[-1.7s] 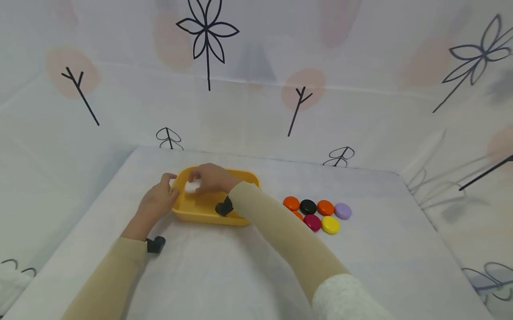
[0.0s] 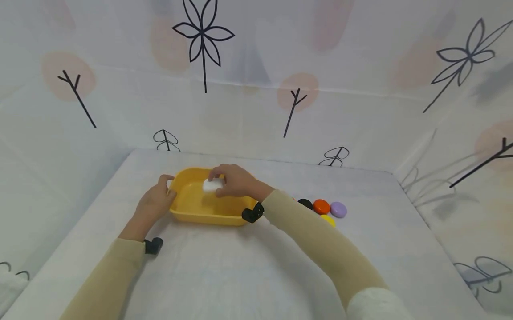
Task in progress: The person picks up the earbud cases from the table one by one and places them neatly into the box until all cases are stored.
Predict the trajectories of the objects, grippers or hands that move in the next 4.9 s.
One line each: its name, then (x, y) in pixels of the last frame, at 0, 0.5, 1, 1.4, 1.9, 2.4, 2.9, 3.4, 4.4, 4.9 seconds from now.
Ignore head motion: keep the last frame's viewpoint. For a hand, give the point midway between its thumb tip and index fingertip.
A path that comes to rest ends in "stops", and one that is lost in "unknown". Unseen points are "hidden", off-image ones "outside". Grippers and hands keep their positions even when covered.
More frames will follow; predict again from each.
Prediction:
white earbud case: (212, 185) (224, 183) (237, 182) (249, 183) (263, 184) (276, 182) (293, 185) (313, 193) (345, 214) (349, 223)
right hand: (220, 188) (232, 187) (246, 185) (256, 186) (271, 187) (284, 185) (300, 189) (321, 197) (353, 217) (359, 225)

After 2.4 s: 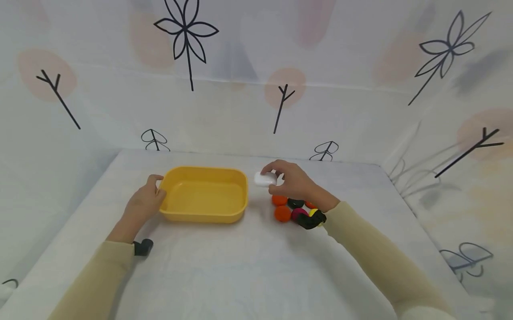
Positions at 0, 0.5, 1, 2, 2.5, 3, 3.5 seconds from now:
white earbud case: (265, 179) (283, 181) (303, 189) (334, 208) (339, 216) (337, 219) hidden
right hand: (273, 182) (290, 185) (311, 193) (343, 211) (348, 219) (347, 222) unknown

